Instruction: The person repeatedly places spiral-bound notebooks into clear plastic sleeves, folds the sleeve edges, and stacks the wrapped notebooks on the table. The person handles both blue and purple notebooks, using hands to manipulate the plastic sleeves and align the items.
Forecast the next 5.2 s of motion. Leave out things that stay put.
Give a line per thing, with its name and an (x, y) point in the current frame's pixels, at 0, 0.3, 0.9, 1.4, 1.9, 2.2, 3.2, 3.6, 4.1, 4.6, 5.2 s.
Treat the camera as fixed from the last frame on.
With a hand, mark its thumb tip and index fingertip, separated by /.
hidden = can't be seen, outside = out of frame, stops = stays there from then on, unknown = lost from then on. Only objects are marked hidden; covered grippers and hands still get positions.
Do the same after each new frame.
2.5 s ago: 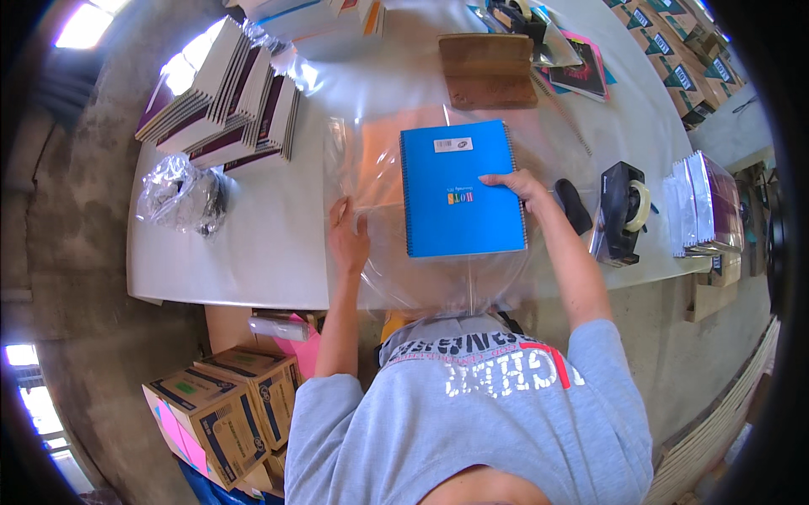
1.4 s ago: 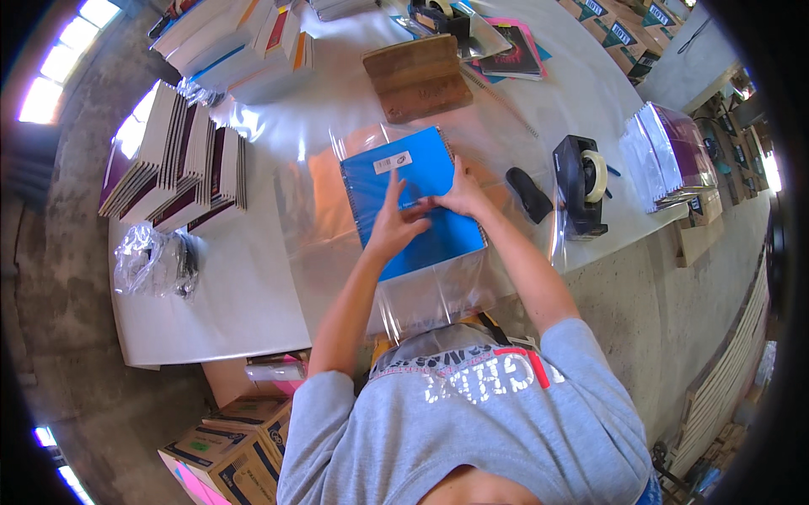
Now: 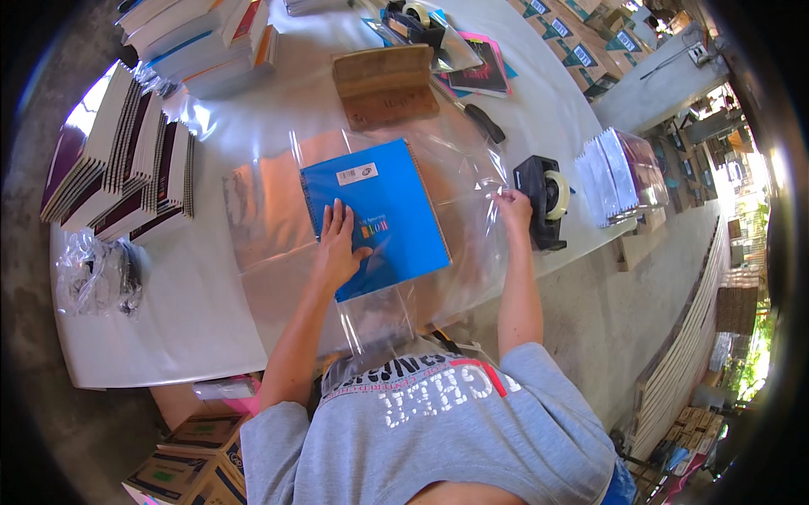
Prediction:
clear plastic wrapping sheet: (398, 227) (403, 227) (391, 228) (385, 235) (384, 225) (377, 228) (382, 234) (377, 234) (380, 234) (381, 234) (385, 229)
left hand: (367, 253)/(347, 209) (372, 252)/(351, 206) (372, 250)/(368, 192) (379, 251)/(384, 202) (379, 252)/(382, 209) (383, 248)/(383, 211) (361, 228)/(340, 184) (356, 240)/(339, 196) (361, 238)/(340, 192) (364, 236)/(342, 185) (365, 232)/(322, 184)
right hand: (494, 194)/(508, 191) (516, 191)/(521, 183) (443, 218)/(443, 218) (474, 212)/(481, 192) (372, 123)/(381, 88) (396, 202)/(351, 185) (369, 239)/(328, 192) (467, 323)/(459, 297) (568, 245)/(561, 247) (404, 213)/(414, 226) (404, 199)/(428, 177)

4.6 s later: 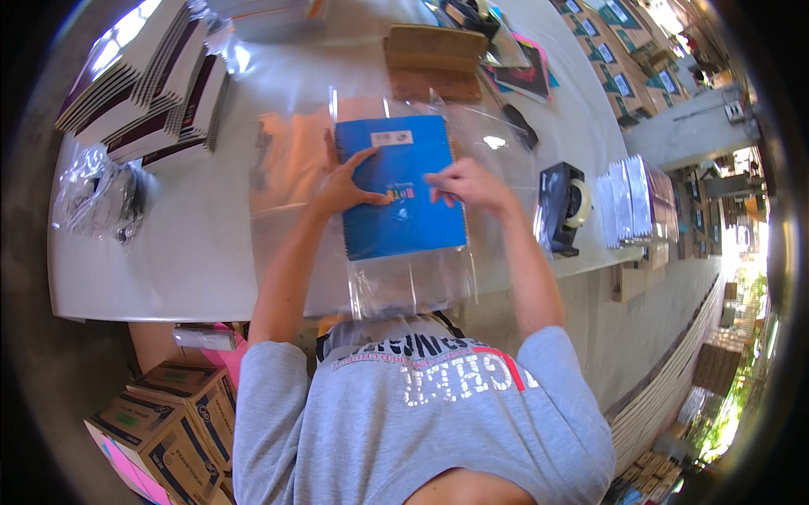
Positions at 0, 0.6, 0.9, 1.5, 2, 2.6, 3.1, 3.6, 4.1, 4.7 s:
stack of spiral notebooks with blue cover: (399, 187) (404, 186) (400, 186) (416, 203) (432, 197) (454, 198) (446, 196) (428, 203) (421, 191) (418, 192)
clear plastic wrapping sheet: (402, 202) (405, 199) (400, 189) (419, 213) (433, 215) (453, 218) (445, 217) (428, 217) (422, 202) (418, 199)
left hand: (383, 202)/(370, 148) (386, 198)/(350, 143) (353, 185)/(329, 151) (362, 250)/(339, 230) (376, 315)/(439, 205) (381, 318)/(436, 198) (387, 317)/(449, 215) (382, 309)/(449, 222) (384, 224)/(380, 201) (383, 156)/(371, 137)
right hand: (431, 184)/(437, 199) (429, 173)/(455, 157) (446, 174)/(457, 146) (468, 231)/(507, 187) (459, 257)/(470, 179) (565, 237)/(559, 241) (564, 232)/(555, 210) (451, 189)/(427, 87) (485, 227)/(488, 200) (469, 174)/(463, 122)

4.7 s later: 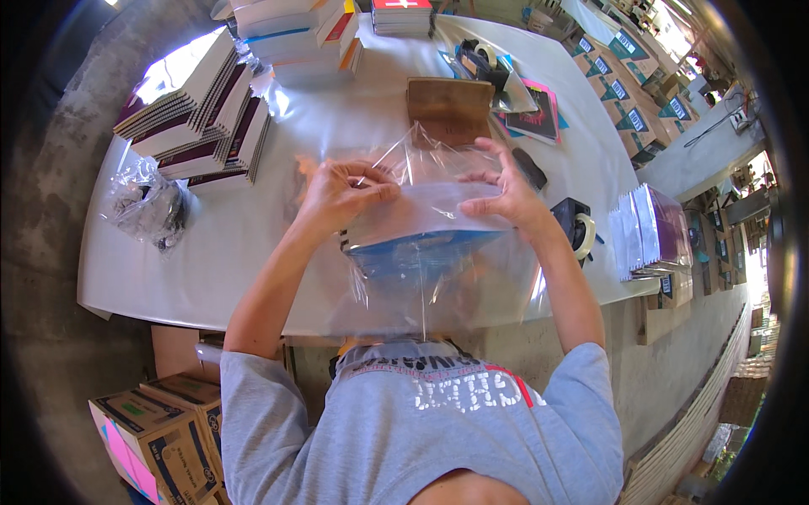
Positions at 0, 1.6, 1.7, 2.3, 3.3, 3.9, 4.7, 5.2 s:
stack of spiral notebooks with blue cover: (423, 221) (424, 221) (423, 222) (423, 223) (424, 220) (427, 219) (419, 223) (402, 234)
clear plastic wrapping sheet: (423, 227) (425, 230) (425, 230) (426, 229) (425, 227) (427, 226) (419, 223) (401, 240)
left hand: (393, 188)/(386, 174) (388, 250)/(391, 246) (388, 250)/(390, 245) (402, 245)/(396, 222) (407, 243)/(394, 216) (413, 242)/(409, 195) (409, 232)/(396, 105) (352, 263)/(330, 221)
right hand: (466, 205)/(465, 162) (433, 252)/(445, 229) (431, 247)/(444, 227) (588, 258)/(595, 260) (455, 290)/(448, 304) (419, 248)/(414, 278) (429, 265)/(399, 247) (465, 264)/(481, 199)

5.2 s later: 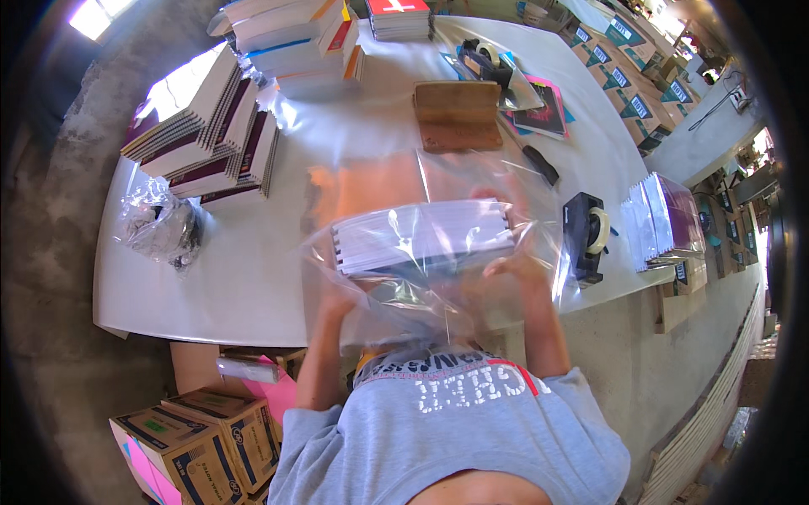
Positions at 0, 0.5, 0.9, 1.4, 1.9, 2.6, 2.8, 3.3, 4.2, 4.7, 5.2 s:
stack of spiral notebooks with blue cover: (423, 240) (427, 242) (435, 247) (431, 251) (436, 241) (443, 234) (448, 234) (440, 238) (432, 242) (427, 247) (433, 240)
clear plastic wrapping sheet: (423, 246) (428, 249) (435, 251) (433, 263) (438, 257) (445, 249) (449, 248) (440, 251) (436, 249) (428, 246) (435, 239)
left hand: (375, 271)/(350, 230) (367, 309)/(272, 236) (404, 278)/(340, 224) (362, 285)/(348, 277) (392, 336)/(439, 235) (379, 325)/(432, 235) (382, 325)/(434, 238) (391, 324)/(447, 240) (412, 245)/(398, 230) (407, 235)/(389, 183) (406, 226)/(397, 195)
right hand: (488, 267)/(501, 202) (498, 280)/(528, 203) (482, 259)/(525, 202) (493, 290)/(508, 252) (489, 281)/(460, 246) (595, 263)/(587, 269) (591, 286)/(585, 291) (445, 221)/(430, 135) (460, 283)/(520, 160) (462, 215)/(508, 122) (474, 208)/(455, 178)

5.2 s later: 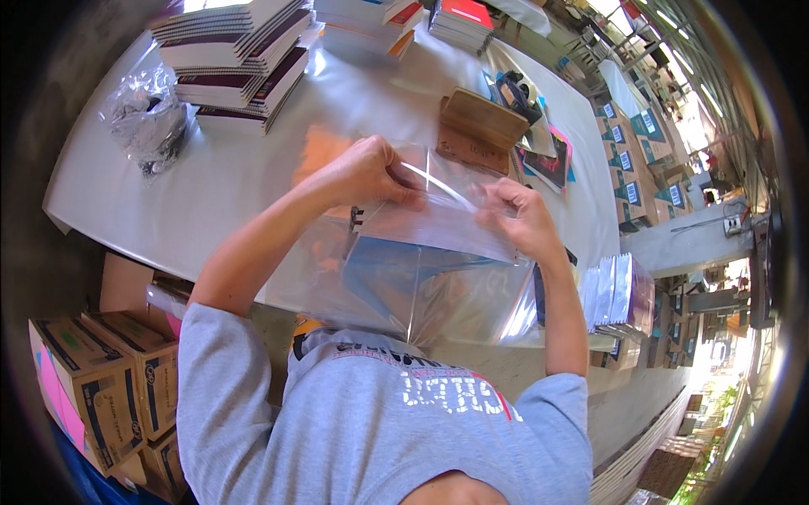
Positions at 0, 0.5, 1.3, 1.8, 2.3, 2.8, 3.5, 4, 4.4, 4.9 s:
stack of spiral notebooks with blue cover: (432, 234) (431, 226) (411, 227) (409, 225) (418, 227) (415, 234) (426, 268) (549, 327) (597, 345) (576, 336)
clear plastic wrapping sheet: (432, 234) (430, 235) (411, 232) (409, 230) (417, 229) (413, 237) (426, 268) (549, 327) (597, 345) (576, 336)
clear plastic wrapping sheet: (404, 297) (404, 297) (404, 297) (404, 297) (404, 297) (404, 297) (537, 213) (574, 229) (599, 246) (536, 235)
left hand: (413, 211)/(409, 179) (412, 244)/(439, 229) (412, 248)/(406, 219) (408, 246)/(404, 216) (414, 248)/(407, 226) (404, 249)/(406, 226) (407, 190)/(425, 182) (463, 214)/(433, 177) (516, 200)/(459, 169) (498, 119)/(495, 53)
right hand: (478, 218)/(473, 184) (468, 265)/(466, 237) (570, 304)/(574, 307) (542, 346)/(535, 346) (455, 308)/(437, 314) (407, 262)/(402, 278) (498, 260)/(479, 243) (583, 328)/(576, 312) (602, 327)/(587, 313) (576, 316)/(546, 312)

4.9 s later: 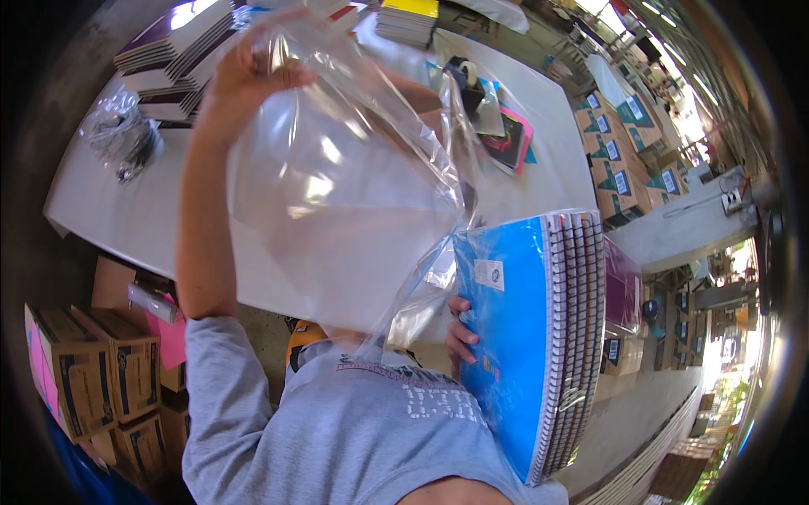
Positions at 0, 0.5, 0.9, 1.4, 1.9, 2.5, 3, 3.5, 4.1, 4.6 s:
stack of spiral notebooks with blue cover: (528, 335) (494, 306) (509, 291) (511, 282) (508, 295) (667, 286) (622, 285) (611, 275) stops
clear plastic wrapping sheet: (528, 335) (494, 306) (509, 291) (511, 282) (508, 295) (667, 286) (622, 285) (611, 275) stops
clear plastic wrapping sheet: (354, 177) (278, 165) (253, 162) (213, 222) (284, 218) (288, 233) (317, 225) (290, 237) (255, 241) (284, 196)
left hand: (312, 75)/(305, 21) (258, 17)/outside (159, 113)/(146, 101) (356, 287)/(340, 198) (314, 228)/(292, 198) (339, 260)/(308, 230) (377, 254)/(353, 219) (201, 290)/(183, 294) (162, 271)/(138, 262) (189, 191)/(163, 163)
right hand: (515, 307)/(464, 298) (455, 281)/(405, 294) (460, 265)/(406, 281) (470, 249)/(411, 269) (512, 286)/(480, 252) (670, 334)/(670, 316) (655, 317)/(650, 316) (392, 176)/(415, 164) (369, 214)/(389, 197) (463, 229)/(469, 226)

